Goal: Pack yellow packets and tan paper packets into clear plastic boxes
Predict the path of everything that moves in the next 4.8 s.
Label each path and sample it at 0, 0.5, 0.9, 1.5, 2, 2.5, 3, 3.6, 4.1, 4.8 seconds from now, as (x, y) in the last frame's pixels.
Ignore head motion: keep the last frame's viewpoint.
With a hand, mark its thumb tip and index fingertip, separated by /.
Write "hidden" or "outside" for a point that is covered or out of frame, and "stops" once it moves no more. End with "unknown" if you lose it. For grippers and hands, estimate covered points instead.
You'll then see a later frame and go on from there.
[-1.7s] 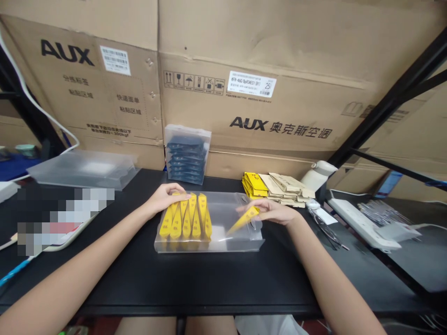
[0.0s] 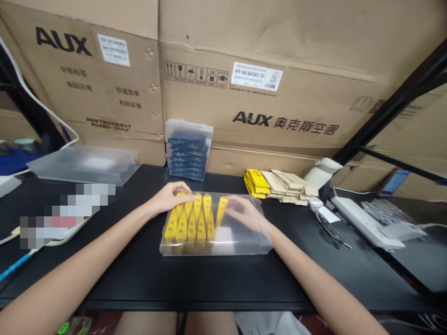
yellow packet: (221, 211) (217, 221) (218, 220) (221, 215) (219, 213) (212, 207) stops
left hand: (196, 198)/(191, 196) (200, 201)/(195, 199) (201, 201)/(197, 199) (200, 200)/(196, 199) (198, 199)/(195, 196) (183, 179)/(182, 181) (184, 182)/(183, 186) (187, 187)/(186, 188) (188, 192)/(187, 190) (189, 192)/(189, 190)
right hand: (225, 210)/(221, 202) (221, 220)/(226, 222) (225, 226)/(224, 229) (225, 219)/(225, 223) (244, 220)/(237, 220) (245, 213)/(246, 215) (252, 201)/(249, 206) (249, 205)/(246, 207) (251, 210)/(255, 212) (252, 218)/(245, 220)

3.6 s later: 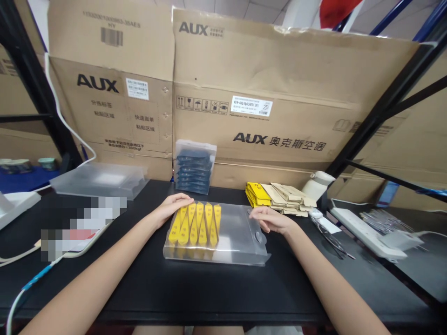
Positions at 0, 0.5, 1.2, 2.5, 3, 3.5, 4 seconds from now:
yellow packet: hidden hidden hidden (254, 191) (247, 199) (237, 206) (233, 208)
yellow packet: hidden hidden hidden (254, 194) (247, 202) (238, 211) (233, 213)
right hand: (252, 215)/(249, 218) (254, 220)/(258, 222) (256, 228)/(249, 231) (260, 195)/(256, 194) (268, 197)/(269, 198) (260, 204)/(261, 207) (243, 213)/(242, 197)

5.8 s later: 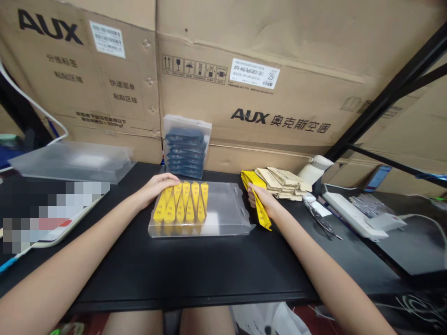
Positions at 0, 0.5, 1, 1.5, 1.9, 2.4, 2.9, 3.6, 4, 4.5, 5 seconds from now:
clear plastic box with yellow packets: (200, 208) (200, 208) (202, 208) (202, 209) (202, 210) (201, 209) (199, 212) (210, 229) (209, 228) stops
yellow packet: (205, 196) (205, 196) (205, 196) (205, 195) (205, 197) (204, 196) (202, 200) (203, 211) stops
yellow packet: (261, 210) (269, 214) (271, 218) (261, 211) (253, 207) (254, 211) (249, 207) (214, 215) (220, 230) (226, 217) (214, 213)
yellow packet: (263, 212) (272, 217) (274, 218) (263, 212) (254, 207) (258, 213) (254, 207) stops
left hand: (181, 182)/(180, 182) (181, 182)/(180, 182) (181, 182)/(181, 183) (181, 182)/(180, 183) (182, 183)/(181, 183) (181, 182)/(180, 182) (179, 181)/(178, 181) (189, 190)/(189, 190) stops
right hand: (247, 183)/(250, 192) (249, 191)/(247, 195) (246, 197)/(245, 193) (252, 186)/(247, 191) (247, 189)/(245, 190) (248, 191)/(248, 193) (242, 194)/(243, 195) (215, 212)/(210, 202) (225, 209)/(218, 206) (226, 218)/(223, 210) (218, 221)/(211, 200)

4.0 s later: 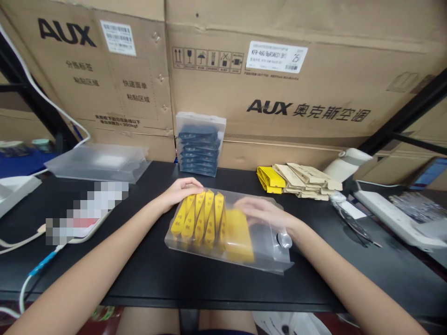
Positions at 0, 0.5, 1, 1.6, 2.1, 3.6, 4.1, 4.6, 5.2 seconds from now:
clear plastic box with yellow packets: (226, 230) (226, 226) (227, 226) (227, 224) (207, 198) (226, 222) (226, 217) (212, 207) (204, 203)
yellow packet: (219, 210) (220, 209) (220, 209) (217, 205) (204, 187) (216, 203) (217, 201) (209, 194) (200, 191)
yellow packet: (237, 233) (244, 219) (230, 214) (226, 207) (220, 197) hidden (225, 203) (218, 195) (209, 192)
yellow packet: (283, 217) (283, 217) (283, 217) (283, 217) (283, 217) (283, 217) (283, 217) (283, 217) (274, 198)
left hand: (205, 189)/(204, 189) (205, 190)/(203, 190) (205, 189)/(203, 190) (204, 188)/(202, 188) (184, 176)/(183, 174) (205, 188)/(204, 188) (203, 186)/(202, 186) (192, 180)/(191, 179) (186, 177)/(185, 176)
right hand: (243, 211)/(235, 207) (243, 221)/(240, 212) (235, 224)/(227, 201) (242, 206)/(235, 196) (267, 200)/(267, 192) unknown

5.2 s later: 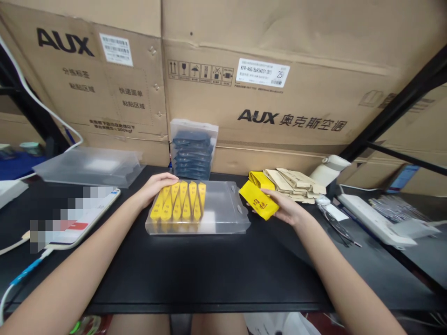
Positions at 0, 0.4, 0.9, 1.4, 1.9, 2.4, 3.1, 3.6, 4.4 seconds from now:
clear plastic box with yellow packets: (197, 207) (197, 207) (198, 207) (199, 208) (200, 211) (200, 211) (202, 214) (206, 218) (206, 218)
yellow packet: (193, 195) (193, 195) (193, 195) (194, 195) (196, 197) (196, 197) (198, 199) (201, 202) (201, 203)
yellow packet: (202, 195) (202, 196) (202, 196) (203, 196) (205, 198) (205, 198) (207, 200) (211, 203) (210, 204)
yellow packet: (259, 200) (255, 201) (233, 207) (237, 205) (239, 218) (241, 206) (226, 213) (219, 218) (217, 219)
left hand: (179, 181)/(179, 180) (179, 181)/(179, 180) (179, 181)/(179, 180) (180, 182)/(180, 181) (183, 183)/(182, 183) (183, 183)/(182, 183) (185, 185)/(184, 184) (189, 187)/(188, 186) (190, 187)/(189, 187)
right hand: (260, 191)/(253, 192) (255, 196)/(251, 195) (243, 213)/(240, 197) (243, 200)/(243, 210) (244, 201)/(238, 220) (258, 217)/(241, 209) (238, 234)/(224, 213) (233, 244)/(221, 221) (231, 240)/(220, 221)

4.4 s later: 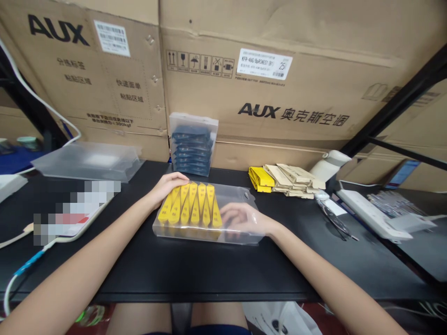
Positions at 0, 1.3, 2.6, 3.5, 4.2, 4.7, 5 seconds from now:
clear plastic box with yellow packets: (206, 212) (211, 217) stops
right hand: (231, 233)/(219, 215) (216, 232)/(214, 201) (219, 230)/(215, 198) (218, 229)/(215, 199) (218, 227)/(214, 200) (218, 233)/(213, 203) (221, 229)/(215, 204)

